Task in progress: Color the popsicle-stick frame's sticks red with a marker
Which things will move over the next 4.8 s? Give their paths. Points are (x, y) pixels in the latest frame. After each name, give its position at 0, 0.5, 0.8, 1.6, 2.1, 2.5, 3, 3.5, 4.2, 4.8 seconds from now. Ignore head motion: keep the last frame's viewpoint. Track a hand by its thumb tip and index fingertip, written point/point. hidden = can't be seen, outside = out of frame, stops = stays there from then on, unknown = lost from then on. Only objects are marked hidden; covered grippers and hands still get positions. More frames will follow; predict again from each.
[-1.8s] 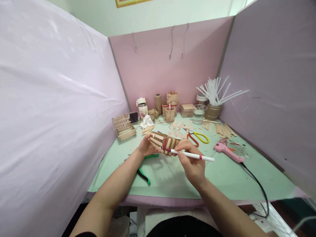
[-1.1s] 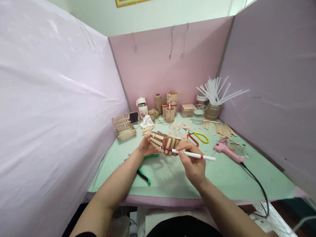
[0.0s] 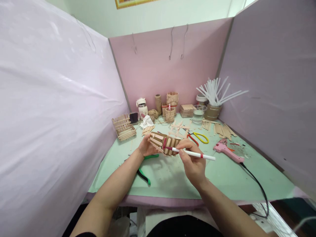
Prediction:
popsicle-stick and cardboard model: (165, 144) (165, 143) (165, 143) (163, 125) (161, 140) stops
white marker with red tip: (192, 153) (192, 153) (192, 153) (206, 155) (182, 158) (180, 156) stops
left hand: (150, 134)/(163, 136) (150, 134)/(163, 135) (150, 134)/(162, 135) (145, 118)/(159, 118) (146, 131)/(160, 132) (146, 131)/(160, 132) (146, 131)/(163, 133) stops
right hand: (180, 148)/(177, 151) (180, 148)/(177, 150) (180, 148)/(177, 150) (196, 148)/(193, 149) (170, 151)/(166, 150) (168, 149)/(164, 150) (167, 147)/(164, 149) (167, 147)/(164, 148) (168, 149)/(165, 151) (169, 148)/(166, 148)

